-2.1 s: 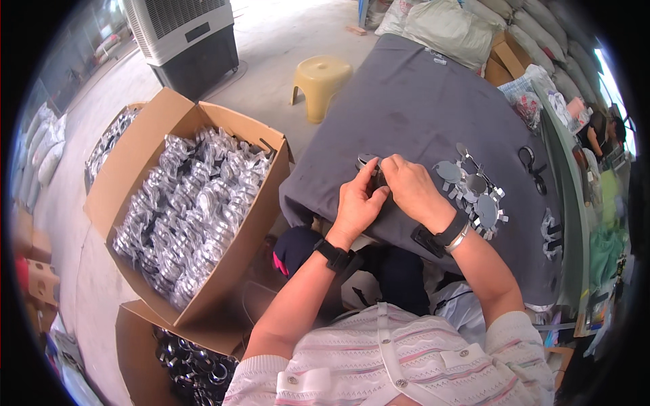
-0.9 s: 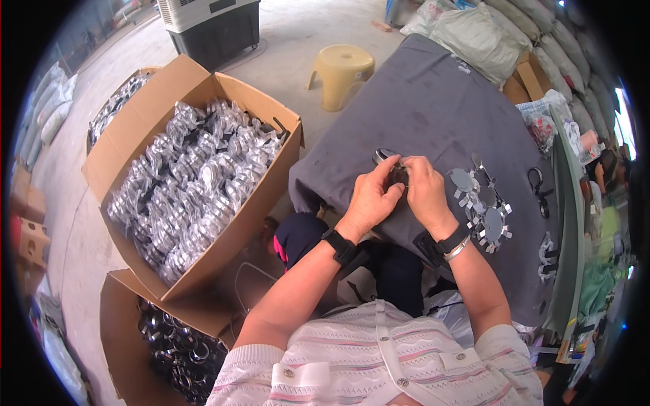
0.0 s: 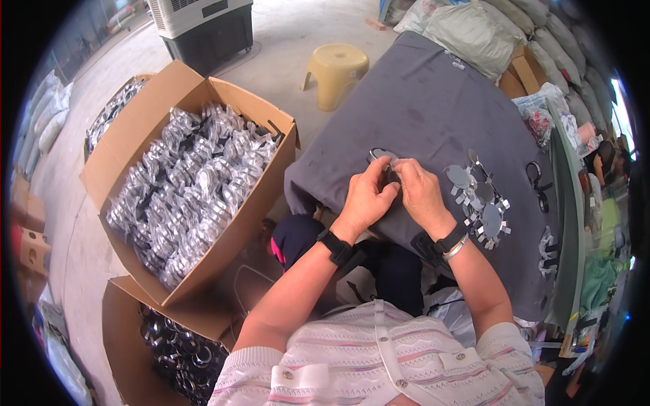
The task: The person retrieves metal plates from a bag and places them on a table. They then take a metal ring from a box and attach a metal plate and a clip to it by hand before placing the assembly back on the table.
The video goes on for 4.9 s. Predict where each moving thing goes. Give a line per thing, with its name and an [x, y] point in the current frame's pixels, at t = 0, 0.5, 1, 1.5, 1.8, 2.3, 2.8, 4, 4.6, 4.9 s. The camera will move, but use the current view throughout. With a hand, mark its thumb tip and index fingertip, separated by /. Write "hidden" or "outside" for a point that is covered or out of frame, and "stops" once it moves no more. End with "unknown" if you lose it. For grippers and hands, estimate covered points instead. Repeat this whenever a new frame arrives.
left hand: [394, 186]/[389, 160] [382, 174]/[384, 162] [378, 171]/[381, 163] stops
right hand: [404, 177]/[401, 169] [403, 169]/[401, 166] [460, 167]/[457, 164] [414, 167]/[415, 161] [413, 167]/[414, 165] [407, 178]/[404, 172] [397, 179]/[399, 175] [399, 183]/[402, 182] [403, 192]/[403, 188] [409, 189]/[411, 184]

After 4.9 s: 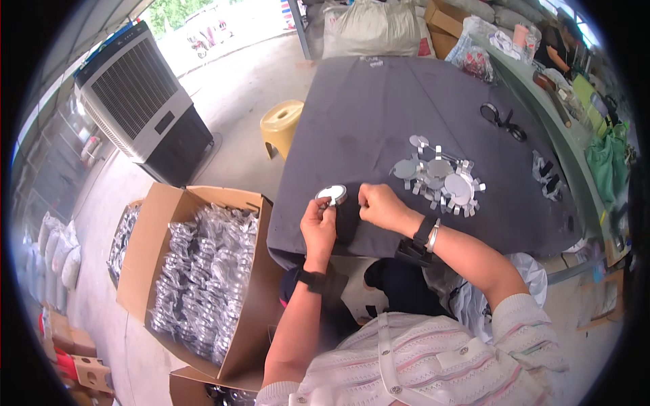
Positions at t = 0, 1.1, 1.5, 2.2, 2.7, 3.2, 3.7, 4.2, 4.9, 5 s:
black metal ring with silver lid plate: [331, 195] [331, 196] [332, 195] [333, 195] [338, 197] [338, 201] [341, 208] [328, 204] [500, 154] [518, 149]
left hand: [331, 206]/[331, 201] [328, 208]/[330, 201] [329, 207]/[330, 201] [324, 207]/[319, 202] [323, 205]/[321, 208] [325, 207]/[323, 211] [330, 213]/[319, 211] [317, 213]/[309, 210] [223, 241]/[220, 226] [193, 265]/[189, 252]
right hand: [365, 208]/[365, 203] [343, 201]/[342, 203] [340, 201]/[341, 203] [372, 202]/[367, 203] [360, 210]/[352, 201] [338, 209]/[333, 198] [328, 206]/[324, 196] [337, 188]/[343, 186] [484, 96]/[485, 97] [470, 104]/[472, 106]

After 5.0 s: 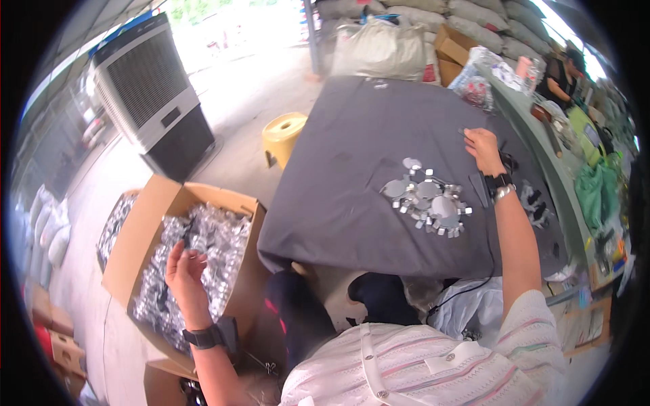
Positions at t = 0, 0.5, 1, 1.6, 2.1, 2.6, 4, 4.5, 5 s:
black metal ring with chrome rim: hidden hidden hidden hidden hidden [306, 210] [322, 212] [326, 211] [328, 210]
clear plastic bag of small metal parts: hidden hidden hidden hidden hidden hidden [613, 215] hidden [533, 216]
left hand: [185, 254]/[183, 242] [164, 304]/[161, 295] outside [265, 258]/[268, 256] [130, 345]/[137, 338] [291, 195]/[301, 205] [312, 200]/[314, 204] [316, 199]/[317, 203] [318, 198]/[318, 202]
right hand: [465, 131]/[466, 132] [400, 172]/[400, 171] [380, 182]/[380, 180] [353, 224]/[345, 221] [317, 258]/[310, 257] [395, 223]/[397, 212] [619, 212]/[619, 213] unknown

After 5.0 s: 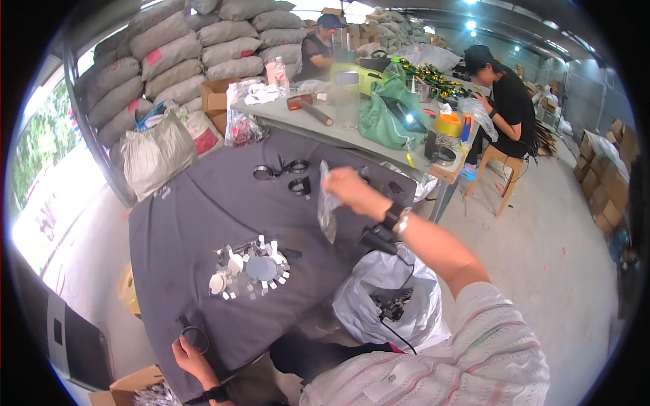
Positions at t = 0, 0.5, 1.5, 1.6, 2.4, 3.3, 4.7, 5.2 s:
clear plastic bag of small metal parts: [327, 206] [313, 223] stops
black metal ring with lever: [443, 154] [443, 154] [329, 184] [308, 197] [259, 175] [253, 175] stops
bunch of small metal spring clips: hidden hidden [436, 143] [436, 143] [436, 143] [430, 138] [393, 90] [157, 259]
left hand: [179, 337]/[184, 338] [179, 338]/[184, 339] [185, 334]/[189, 337] [185, 335]/[189, 338] [183, 340]/[186, 341] [179, 339]/[184, 340] [186, 332]/[185, 332] [192, 334]/[193, 336]
right hand: [323, 182]/[327, 191] [401, 158]/[416, 150] [338, 162]/[333, 164] [325, 164]/[321, 165] [267, 162]/[267, 154] [422, 147]/[432, 133] [388, 71]/[386, 72] [155, 255]/[154, 252]

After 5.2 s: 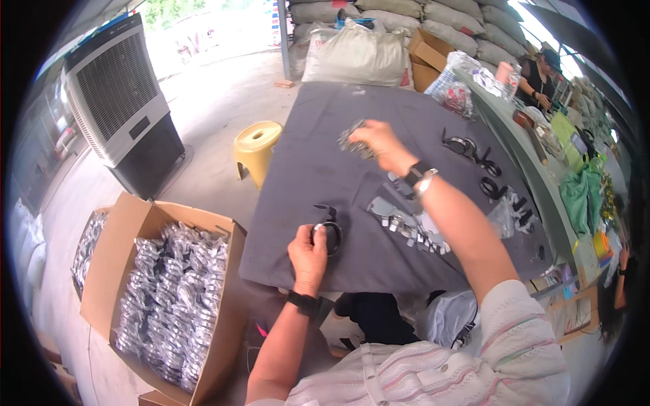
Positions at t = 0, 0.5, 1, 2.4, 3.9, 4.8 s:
black metal ring with chrome rim: [326, 236] [330, 235] [313, 235] [302, 232] [319, 242] [321, 248]
bunch of small metal spring clips: [355, 141] [316, 176] stops
left hand: [321, 228]/[316, 229] [326, 227]/[320, 228] [303, 223]/[305, 226] [292, 219]/[294, 224] [312, 231]/[309, 233] [319, 238]/[313, 239]
right hand: [352, 136]/[351, 132] [313, 170]/[317, 151] [593, 211]/[592, 207] [591, 255]/[590, 263] [517, 180]/[512, 174] [353, 193]/[347, 189]

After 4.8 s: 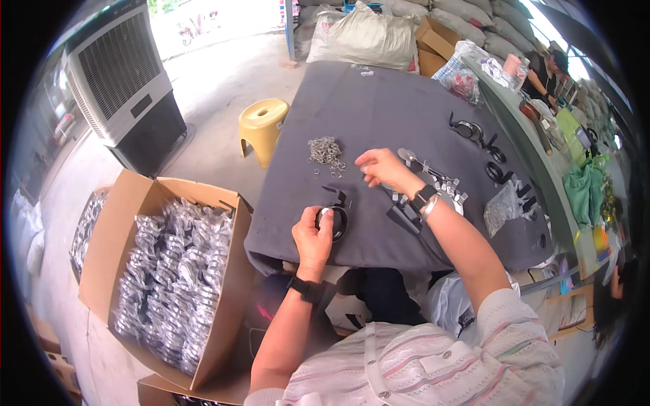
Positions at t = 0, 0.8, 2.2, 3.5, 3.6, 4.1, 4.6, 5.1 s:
black metal ring with chrome rim: [332, 221] [330, 218] [320, 221] [320, 201] stops
round metal plate with tab: hidden hidden hidden hidden hidden hidden [407, 157] [337, 179]
left hand: [331, 211]/[324, 212] [319, 206]/[319, 210] [297, 209]/[300, 207] [328, 218]/[317, 196] [327, 219]/[315, 197] [327, 216]/[315, 196] [332, 218]/[318, 197] [331, 218]/[304, 188]
right hand: [364, 169]/[358, 164] [353, 185]/[351, 185] [349, 233]/[347, 223] [344, 187]/[348, 183] [353, 185]/[357, 183] [425, 159]/[427, 155] [412, 156]/[415, 155] [352, 181]/[354, 180]

